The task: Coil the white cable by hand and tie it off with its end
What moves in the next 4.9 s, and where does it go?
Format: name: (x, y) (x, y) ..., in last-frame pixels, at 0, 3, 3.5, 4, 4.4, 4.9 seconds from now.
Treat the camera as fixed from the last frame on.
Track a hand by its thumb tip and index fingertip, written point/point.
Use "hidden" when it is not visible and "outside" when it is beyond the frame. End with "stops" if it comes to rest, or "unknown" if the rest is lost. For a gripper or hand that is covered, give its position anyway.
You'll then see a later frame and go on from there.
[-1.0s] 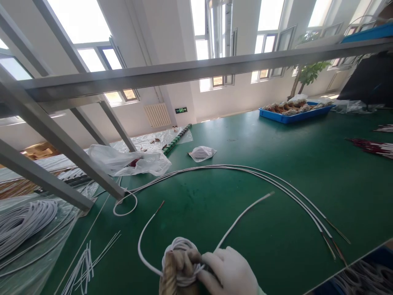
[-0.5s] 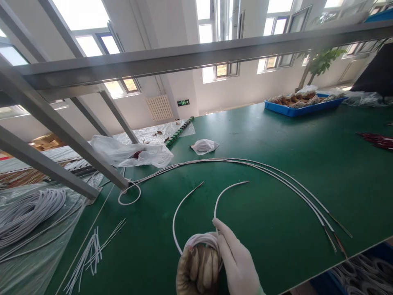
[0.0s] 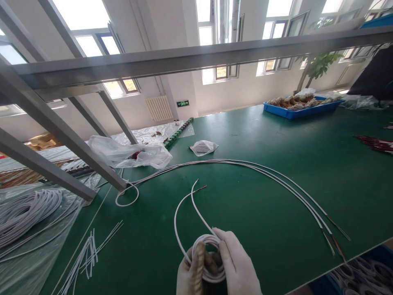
coiled white cable: (207, 258) outside (169, 264) (191, 240) (198, 241) (196, 247)
white twist tie: (111, 238) (117, 244) (176, 241) (186, 223) (193, 227) (189, 228)
left hand: (204, 240)/(208, 251) (120, 273)/(136, 266) unknown
right hand: (221, 239)/(209, 236) (140, 239)/(142, 235) (192, 247)/(197, 263) (201, 233)/(199, 243) (205, 235)/(201, 242) (205, 238)/(204, 247)

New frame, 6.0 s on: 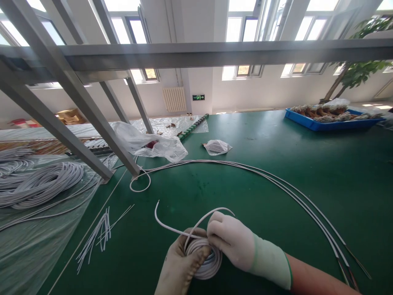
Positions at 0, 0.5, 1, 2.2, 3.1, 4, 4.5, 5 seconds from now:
coiled white cable: (204, 256) (202, 255) (198, 258) (202, 290) (199, 257) (200, 257) (207, 264) (204, 248)
white twist tie: (207, 241) (207, 237) (202, 237) (209, 261) (204, 235) (204, 233) (208, 240) (203, 227)
left hand: (213, 245)/(206, 237) (212, 240)/(204, 235) (206, 241)/(199, 236) (212, 267)/(215, 253) (203, 237)/(196, 234) (205, 236)/(200, 235) (214, 245)/(210, 239) (200, 228)/(200, 224)
right hand: (208, 238)/(211, 244) (210, 234)/(210, 239) (229, 212)/(221, 214) (215, 275)/(222, 273) (217, 211)/(213, 216) (211, 219)/(208, 223) (207, 237)/(215, 246) (215, 254)/(210, 249)

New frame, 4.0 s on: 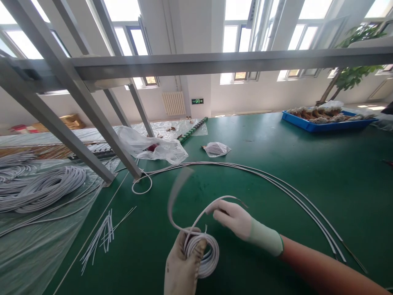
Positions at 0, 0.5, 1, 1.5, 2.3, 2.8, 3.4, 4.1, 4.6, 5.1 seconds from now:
coiled white cable: (202, 255) (209, 261) (205, 246) (213, 245) (198, 256) (198, 254) (197, 256) (200, 245) (207, 252) (211, 256)
white twist tie: (205, 232) (209, 238) (204, 226) (203, 245) (204, 276) (203, 276) (202, 277) hidden hidden (213, 277)
white twist tie: (125, 218) (125, 218) (125, 218) (125, 218) (125, 218) (119, 225) (141, 212) (212, 254) (204, 232) (207, 235)
left hand: (206, 234)/(202, 234) (215, 242)/(211, 238) (202, 227)/(201, 223) (193, 238)/(202, 254) (189, 237)/(200, 235) (191, 234)/(196, 237) (184, 232)/(189, 240) (188, 228)/(195, 233) (197, 229)/(200, 235) (205, 231)/(204, 231)
right hand: (212, 218)/(208, 222) (208, 235)/(216, 244) (217, 251)/(212, 247) (217, 250)/(216, 239) (195, 225)/(195, 221) (123, 228)/(123, 222) (145, 222)/(148, 218) (220, 248)/(219, 261) (216, 240)/(213, 248) (211, 236)/(212, 242)

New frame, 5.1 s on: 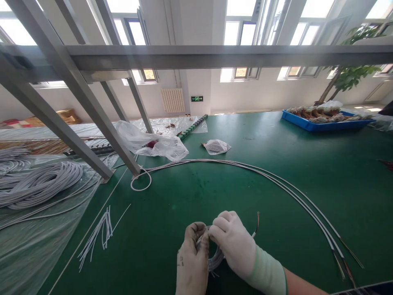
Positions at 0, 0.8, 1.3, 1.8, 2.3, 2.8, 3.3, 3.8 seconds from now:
coiled white cable: (212, 252) (217, 255) (219, 261) (222, 267) (222, 274) (223, 288) outside outside
white twist tie: (214, 273) hidden hidden (222, 286) (222, 294) hidden hidden hidden
white twist tie: (208, 231) (212, 240) (214, 240) (216, 241) (218, 252) (216, 257) (219, 267) (224, 275)
left hand: (206, 227)/(204, 227) (210, 236)/(205, 219) unknown
right hand: (212, 233)/(212, 239) (215, 249)/(216, 248) unknown

